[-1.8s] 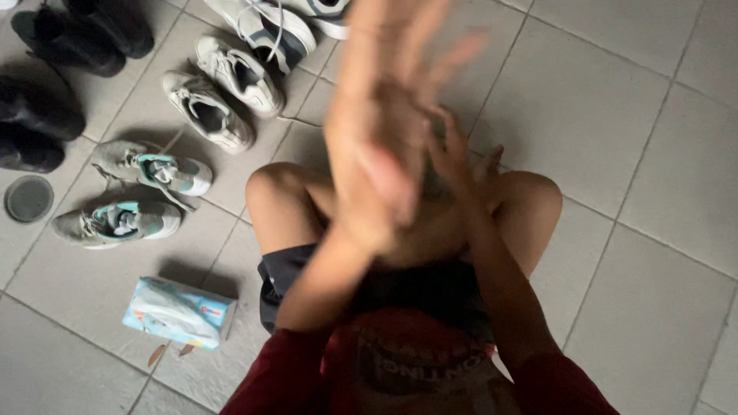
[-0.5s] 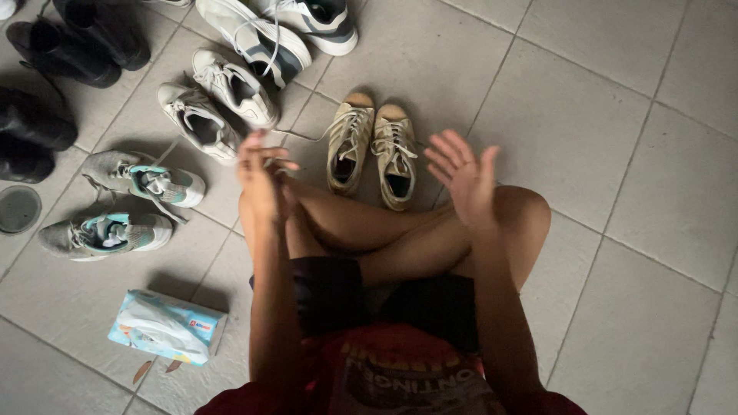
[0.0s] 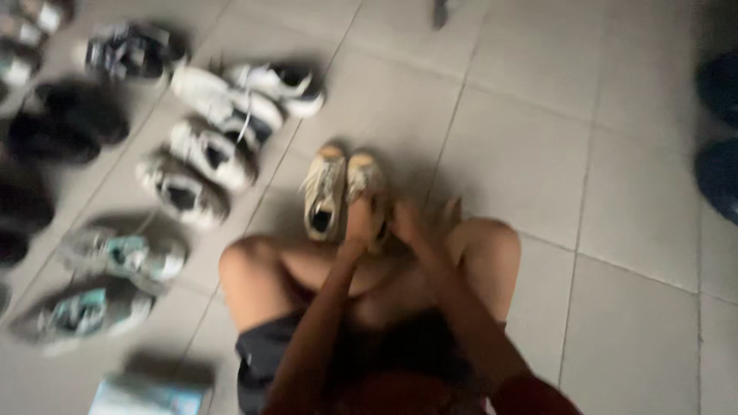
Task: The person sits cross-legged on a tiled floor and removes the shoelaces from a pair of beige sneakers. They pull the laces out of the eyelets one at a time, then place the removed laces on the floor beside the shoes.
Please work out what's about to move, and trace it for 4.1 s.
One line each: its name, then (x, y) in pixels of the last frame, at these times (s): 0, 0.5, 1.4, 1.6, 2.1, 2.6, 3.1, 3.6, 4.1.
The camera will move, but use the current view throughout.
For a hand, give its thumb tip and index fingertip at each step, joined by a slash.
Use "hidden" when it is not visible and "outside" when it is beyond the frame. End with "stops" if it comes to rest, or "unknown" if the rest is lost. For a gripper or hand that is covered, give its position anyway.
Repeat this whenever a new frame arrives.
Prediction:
beige sneaker: (366, 198) (366, 198) (366, 198) (366, 198) (366, 198) (366, 198) (366, 198) (366, 198) (370, 163)
white shoelace: (366, 188) (383, 178) (375, 172) (380, 171) (379, 166) (381, 165) (382, 162) (379, 172) (369, 169)
left hand: (379, 197)/(378, 190) (384, 205)/(375, 187) (376, 196)/(374, 179) (377, 187)/(376, 177) (384, 182)/(386, 174) (374, 191)/(374, 173) (380, 190)/(382, 174) (371, 217)/(367, 209) (375, 195)/(372, 196)
right hand: (386, 219)/(386, 207) (388, 208)/(394, 188) (384, 188)/(389, 180) (383, 188)/(392, 177) (380, 181)/(391, 163) (384, 179)/(384, 169) (389, 178)/(388, 167) (390, 186)/(389, 174) (384, 183)/(386, 174)

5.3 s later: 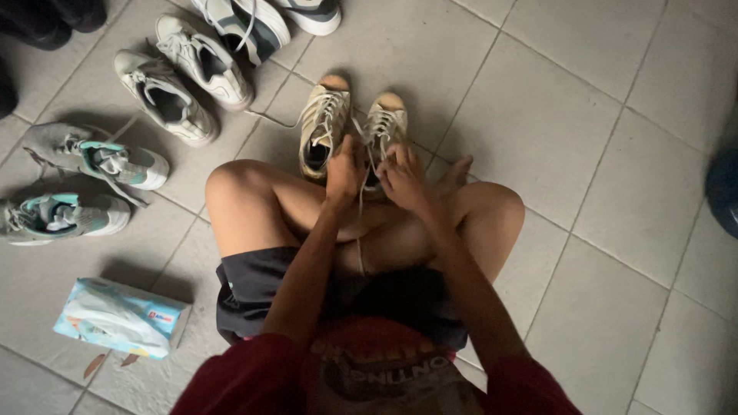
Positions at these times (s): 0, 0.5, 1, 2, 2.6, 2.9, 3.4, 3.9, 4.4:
white shoelace: (378, 138) (375, 139) (378, 142) (378, 153) (377, 137) (377, 132) (377, 134) (376, 139) (384, 132)
left hand: (357, 151)/(354, 147) (363, 155)/(363, 148) (364, 149)/(363, 143) (372, 153)/(373, 139) (378, 143)/(375, 145) (387, 136)/(388, 120) (381, 143)/(366, 131) (389, 147)/(383, 130) (391, 181)/(390, 187)
right hand: (381, 173)/(383, 169) (370, 156)/(373, 147) (378, 200)/(383, 195) (400, 160)/(413, 163) (375, 158)/(389, 144) (377, 159)/(389, 149) (376, 160)/(390, 144) (375, 162)/(392, 150) (384, 155)/(391, 144)

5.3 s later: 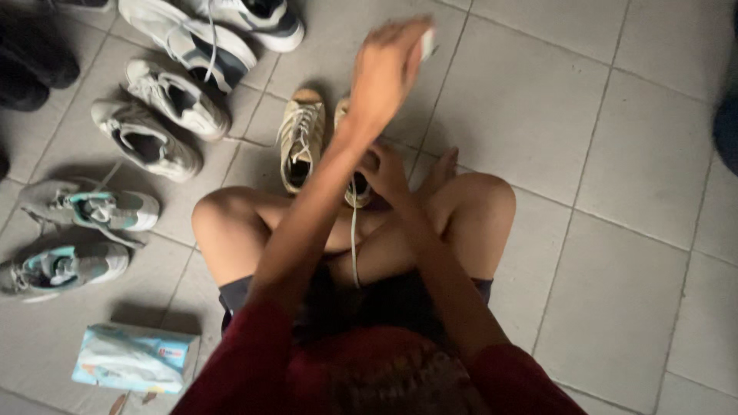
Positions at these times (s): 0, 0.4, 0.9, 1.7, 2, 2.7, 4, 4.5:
white shoelace: (357, 156) (357, 140) (349, 142) (349, 139) (347, 142) (348, 137) (347, 132) (378, 128)
left hand: (415, 42)/(425, 18) (353, 145)/(346, 125) (342, 168)/(346, 156) stops
right hand: (355, 165)/(366, 148) (369, 150)/(375, 159) (346, 143)/(344, 140) (353, 146)/(353, 133) (350, 139)/(352, 139) (350, 137)/(352, 137) (349, 149)/(347, 142) (420, 64)/(419, 57)

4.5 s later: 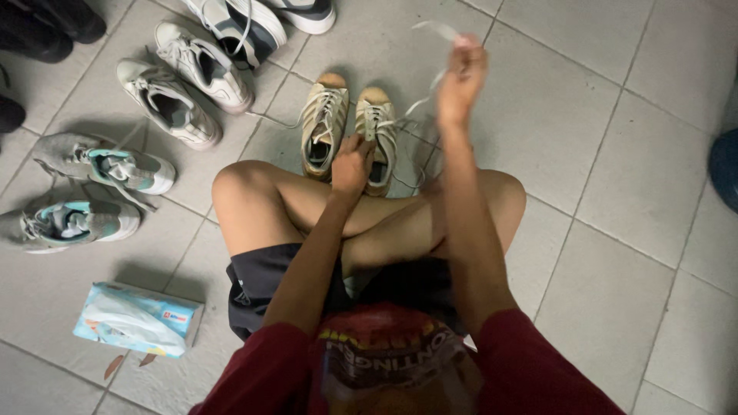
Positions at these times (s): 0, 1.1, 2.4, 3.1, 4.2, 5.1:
beige sneaker: (376, 139) (384, 136) (386, 133) (388, 133) (395, 132) (392, 138)
white shoelace: (406, 114) (382, 118) (382, 114) (379, 101) (380, 108) (392, 113)
left hand: (372, 151)/(373, 143) (377, 117)/(371, 119) (379, 106)/(375, 88) (359, 65)/(353, 58) (297, 31)/(247, 25) (379, 144)/(388, 126)
right hand: (456, 54)/(455, 47) (379, 148)/(385, 129) (375, 139)/(386, 129) (381, 139)/(390, 131) (383, 140)/(392, 134) (397, 125)/(400, 126)

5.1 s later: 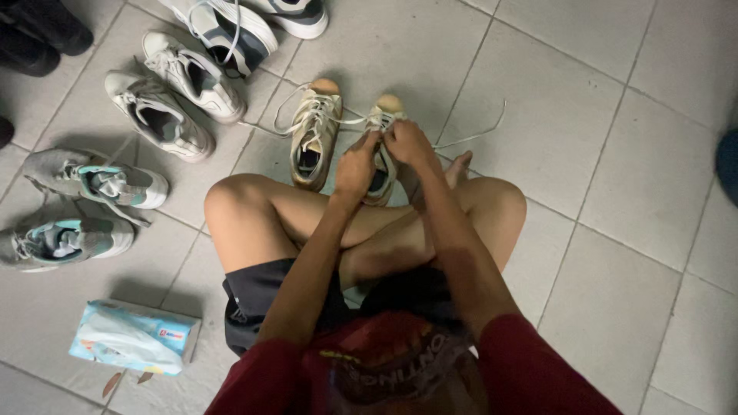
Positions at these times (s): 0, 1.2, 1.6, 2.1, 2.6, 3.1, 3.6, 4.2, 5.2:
white shoelace: (382, 123) (386, 128) (397, 130) (376, 120) (400, 128) (378, 124) (376, 124) (372, 133) (379, 129)
left hand: (368, 156)/(377, 138) (363, 157)/(364, 159) (363, 161)/(365, 161) (364, 163)/(362, 157) (375, 157)/(363, 159) (375, 154)/(371, 146) (376, 143)/(373, 137) (366, 161)/(355, 140) (366, 172)/(359, 135)
right hand: (387, 135)/(390, 136) (417, 133)/(405, 118) (453, 116)/(446, 101) (392, 142)/(392, 128) (470, 119)/(498, 112) (378, 141)/(387, 131) (386, 135)/(387, 130) (380, 132)/(386, 128) (392, 133)/(391, 144)

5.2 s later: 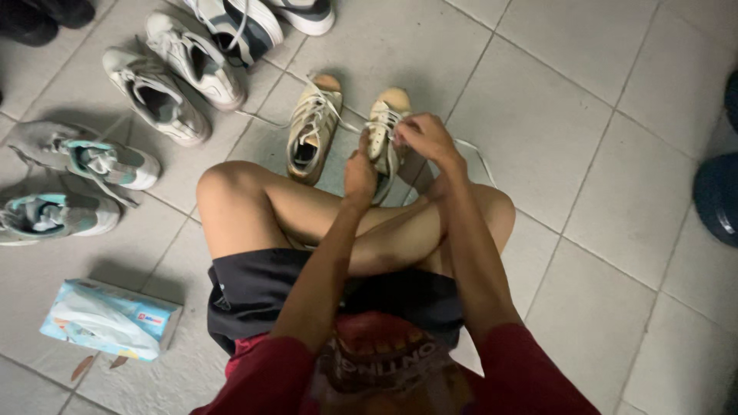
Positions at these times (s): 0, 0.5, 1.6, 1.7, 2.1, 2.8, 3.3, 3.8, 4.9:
white shoelace: (391, 120) (402, 127) (451, 129) (444, 133) (433, 140) (440, 142) stops
left hand: (372, 163)/(369, 125) (364, 166)/(367, 131) (366, 159)/(362, 127) (364, 158)/(361, 124) (369, 157)/(369, 125) (381, 155)/(383, 134) stops
right hand: (404, 125)/(401, 137) (410, 129)/(413, 143) (521, 118)/(532, 131) (501, 127)/(509, 127) (387, 120)/(381, 112) (390, 124)/(394, 117) (387, 125)/(387, 121) (384, 126)/(384, 118) (447, 75)/(457, 68)

